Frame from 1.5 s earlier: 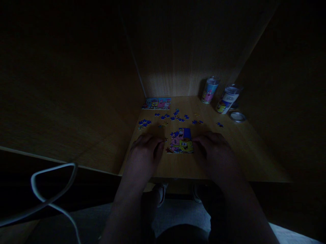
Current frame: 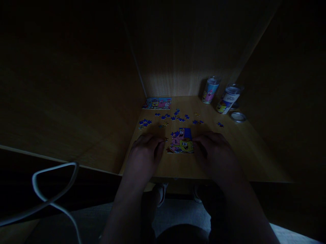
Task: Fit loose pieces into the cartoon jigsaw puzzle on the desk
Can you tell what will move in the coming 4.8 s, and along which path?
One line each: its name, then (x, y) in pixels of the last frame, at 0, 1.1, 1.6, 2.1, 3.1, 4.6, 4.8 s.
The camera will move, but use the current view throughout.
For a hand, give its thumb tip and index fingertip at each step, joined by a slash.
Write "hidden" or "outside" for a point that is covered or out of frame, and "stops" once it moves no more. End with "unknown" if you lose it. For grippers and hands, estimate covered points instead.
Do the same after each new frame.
small loose jigsaw piece: (166, 139) (166, 139) (166, 139) (166, 139) (164, 144) (163, 139) (171, 144)
left hand: (162, 144)/(164, 145) (157, 143)/(162, 142) (154, 147)/(163, 143) (153, 147)/(160, 150) (161, 147)/(161, 149) (163, 141)/(162, 142) (167, 146)/(170, 146)
right hand: (196, 144)/(193, 143) (197, 144)/(194, 143) (198, 150)/(186, 144) (201, 149)/(189, 147) (197, 147)/(191, 146) stops

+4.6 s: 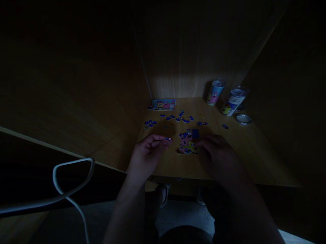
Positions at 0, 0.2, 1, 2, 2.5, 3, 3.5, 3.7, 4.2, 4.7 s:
small loose jigsaw piece: (169, 139) (177, 144) (177, 144) (173, 145) stops
left hand: (169, 141)/(167, 141) (173, 146)/(175, 146) (172, 146)/(177, 146) (168, 143)/(168, 142) (147, 138)/(151, 132) (154, 146)/(159, 139) (157, 144)/(157, 143) (157, 144)/(158, 142) (157, 144)/(158, 142) (158, 144)/(162, 142)

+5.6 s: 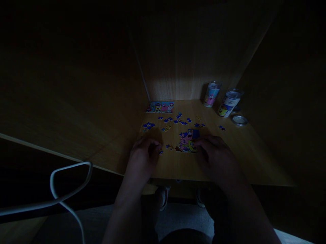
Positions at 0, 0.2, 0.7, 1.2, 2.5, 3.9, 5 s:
small loose jigsaw piece: (161, 152) (166, 146) (167, 142) (173, 143) (176, 145) stops
left hand: (157, 146)/(158, 147) (163, 145)/(164, 147) (163, 143)/(165, 143) (169, 144)/(171, 143) (171, 147)/(176, 146) (172, 146)/(176, 145) (173, 147)/(175, 148)

